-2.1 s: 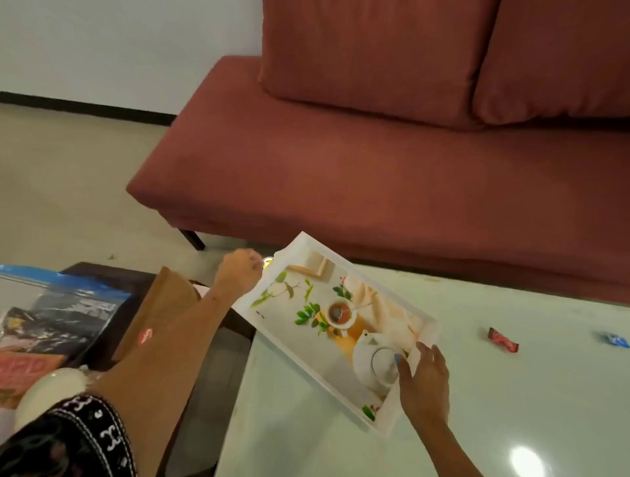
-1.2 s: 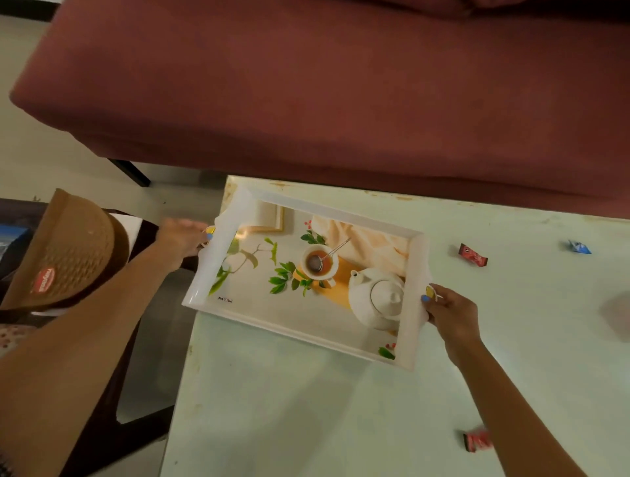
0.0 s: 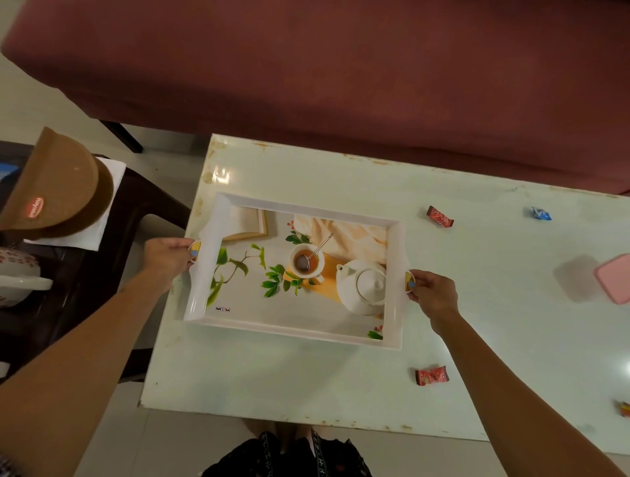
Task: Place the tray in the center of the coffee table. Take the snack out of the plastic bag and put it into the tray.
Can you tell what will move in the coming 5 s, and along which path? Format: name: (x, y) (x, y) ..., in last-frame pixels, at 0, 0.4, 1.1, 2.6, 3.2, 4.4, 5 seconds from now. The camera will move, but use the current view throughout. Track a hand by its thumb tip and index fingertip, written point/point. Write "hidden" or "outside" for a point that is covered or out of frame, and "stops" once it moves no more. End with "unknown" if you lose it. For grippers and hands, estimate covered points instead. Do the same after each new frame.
clear zip bag with blue seal: (7, 179) (7, 179) (7, 179) outside outside (316, 259) (311, 291)
black and orange snack packet: outside outside outside outside outside (295, 378) (296, 394)
left hand: (200, 249)/(194, 243) (188, 257)/(182, 253) outside outside outside (365, 193)/(333, 215) (321, 211)/(318, 244)
right hand: (410, 284)/(409, 274) (409, 258)/(422, 251) (99, 211)/(125, 202) outside unknown

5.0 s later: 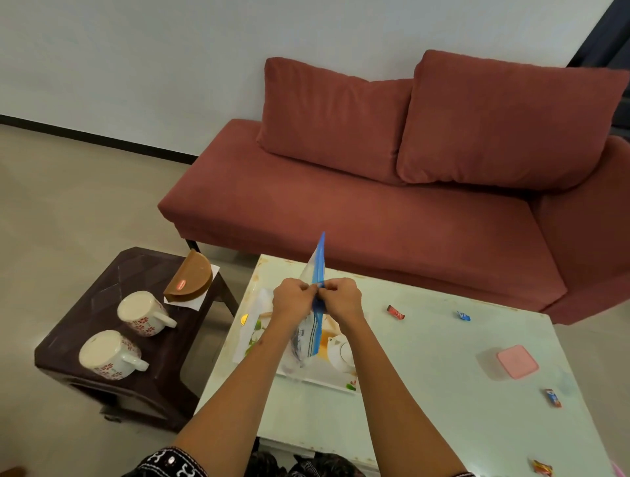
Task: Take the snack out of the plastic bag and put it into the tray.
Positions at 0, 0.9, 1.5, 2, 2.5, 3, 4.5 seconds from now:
clear zip bag with blue seal: (310, 320) (310, 335) (322, 331) (322, 340) (314, 328) (313, 339) (310, 317)
black and orange snack packet: (303, 339) (304, 349) (308, 339) (295, 365) (296, 357) (297, 365) (364, 359)
green snack packet: hidden (319, 313) (330, 315) (315, 340) (309, 312) (315, 325) (302, 318)
left hand: (314, 284)/(313, 294) (297, 303)/(296, 309) (289, 307)/(288, 288) (294, 317)/(297, 297) (288, 306)/(286, 284) (293, 310)/(297, 286) (277, 308)/(275, 288)
right hand: (318, 293)/(314, 296) (341, 307)/(338, 309) (377, 315)/(373, 298) (361, 316)/(362, 300) (293, 316)/(307, 329) (297, 346)/(301, 355) (386, 365)/(377, 361)

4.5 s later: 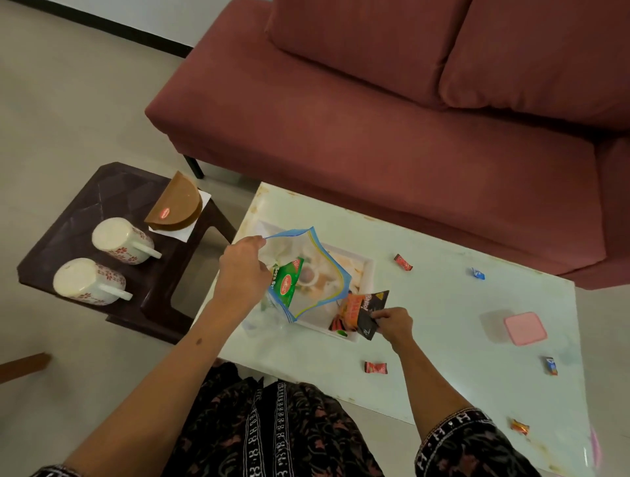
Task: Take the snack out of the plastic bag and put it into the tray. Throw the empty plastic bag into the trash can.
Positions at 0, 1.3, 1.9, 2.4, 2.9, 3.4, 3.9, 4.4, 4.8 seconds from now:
clear zip bag with blue seal: (295, 280) (313, 310) (289, 280) (287, 270) (289, 266) (300, 270) (337, 281) (318, 293) (313, 342)
green snack packet: (285, 281) (312, 297) (322, 259) (389, 271) (359, 272) (371, 277) stops
left hand: (259, 261)/(260, 236) (283, 281)/(294, 253) (263, 268)/(268, 247) (253, 260)/(255, 235) (242, 261)/(247, 239) (252, 263)/(261, 239) (269, 271)/(290, 263) (330, 288)/(298, 309) (329, 345)/(287, 289)
right hand: (382, 323)/(373, 318) (300, 311)/(313, 313) (343, 250)/(347, 256) (404, 263)/(391, 256) (379, 274)/(374, 268) (390, 280)/(386, 281) (368, 303)/(335, 313) (338, 315)/(329, 303) (315, 335)/(308, 323)

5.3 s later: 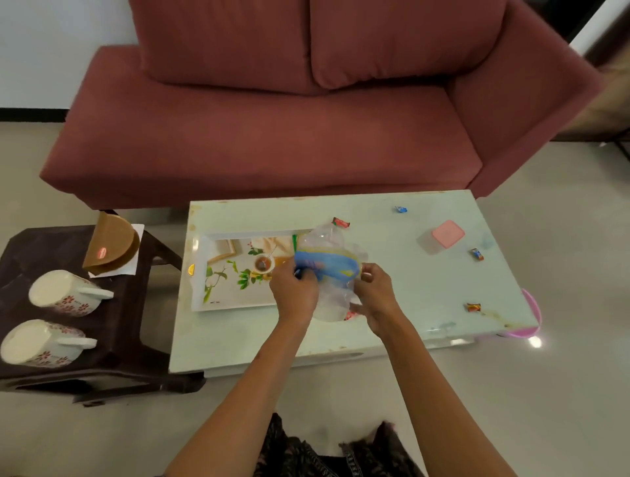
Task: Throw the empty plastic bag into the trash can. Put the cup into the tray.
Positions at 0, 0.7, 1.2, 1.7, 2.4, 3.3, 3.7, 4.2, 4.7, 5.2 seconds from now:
clear zip bag with blue seal: (328, 270) (484, 271) (516, 239) (541, 227) (577, 236) (550, 288) (528, 291) (528, 299) stops
left hand: (308, 269)/(317, 265) (452, 294)/(454, 278) (521, 225)/(480, 221) (521, 227)/(533, 218) (562, 252)/(558, 220) (542, 272)/(555, 261) (531, 271)/(543, 262) (536, 242)/(517, 239) (512, 223)/(483, 219) (421, 234)/(397, 228)
right hand: (346, 285)/(348, 269) (479, 279)/(479, 261) (511, 256)/(505, 250) (535, 235)/(544, 223) (569, 234)/(558, 238) (550, 292)/(549, 286) (534, 308)/(530, 293) (564, 256)/(555, 253) (547, 220)/(535, 216) (466, 221)/(454, 214)

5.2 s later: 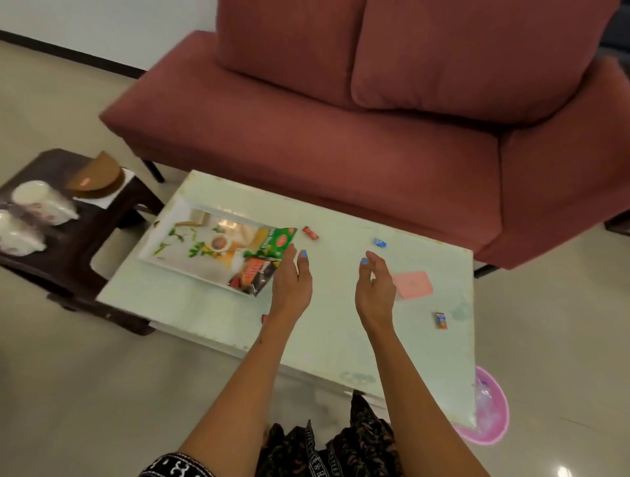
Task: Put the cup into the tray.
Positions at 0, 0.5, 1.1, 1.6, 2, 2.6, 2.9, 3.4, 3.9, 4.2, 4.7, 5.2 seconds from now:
white floral mug: (44, 203) (44, 203) (44, 203) (44, 203) (44, 203) (40, 201) (43, 203) (61, 195) (179, 215) (210, 226) (222, 230) (227, 231)
white floral mug: (15, 234) (15, 234) (15, 234) (15, 234) (15, 234) (19, 234) (20, 234) (47, 225) (157, 239) (192, 251) (210, 254) (210, 254)
left hand: (297, 251)/(289, 240) (173, 238)/(176, 230) (96, 198)/(103, 199) (30, 197)/(34, 201) outside (4, 235)/outside (8, 234)/(0, 211) (44, 226)/(32, 204) (158, 245)/(148, 221) (193, 258)/(185, 233) (213, 261)/(202, 238) (215, 261)/(201, 239)
right hand: (362, 259)/(363, 251) (239, 230)/(243, 225) (155, 181)/(161, 179) (65, 170)/(76, 165) (10, 187)/(15, 169) (28, 209)/(11, 188) (29, 210)/(16, 190) (52, 203)/(40, 178) (177, 221)/(162, 198) (211, 232)/(196, 212) (222, 239)/(209, 220) (225, 241)/(211, 221)

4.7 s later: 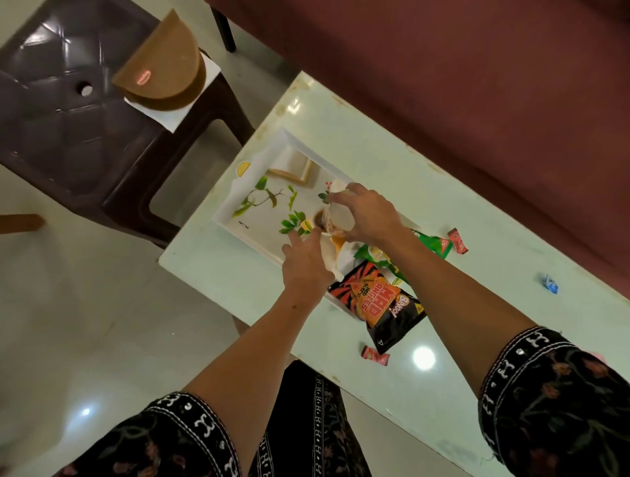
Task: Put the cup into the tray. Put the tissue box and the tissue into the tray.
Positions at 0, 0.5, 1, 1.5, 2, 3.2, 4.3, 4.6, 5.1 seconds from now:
brown semicircular tissue holder: (161, 65) (161, 65) (161, 65) (161, 65) (161, 65) (150, 50) (270, 193) (276, 203) (274, 203)
left hand: (328, 276)/(316, 230) (329, 275)/(313, 228) (274, 279)/(252, 249) (190, 220)/(181, 204) (69, 94)/(71, 84) (99, 65)/(90, 30) (246, 195)/(255, 191) (253, 211)/(262, 200) (239, 209)/(245, 193)
right hand: (345, 238)/(329, 197) (346, 239)/(331, 197) (373, 228)/(374, 201) (321, 196)/(320, 172) (144, 109)/(163, 88) (129, 48)/(131, 50) (264, 197)/(279, 187) (269, 211)/(284, 199) (272, 211)/(293, 208)

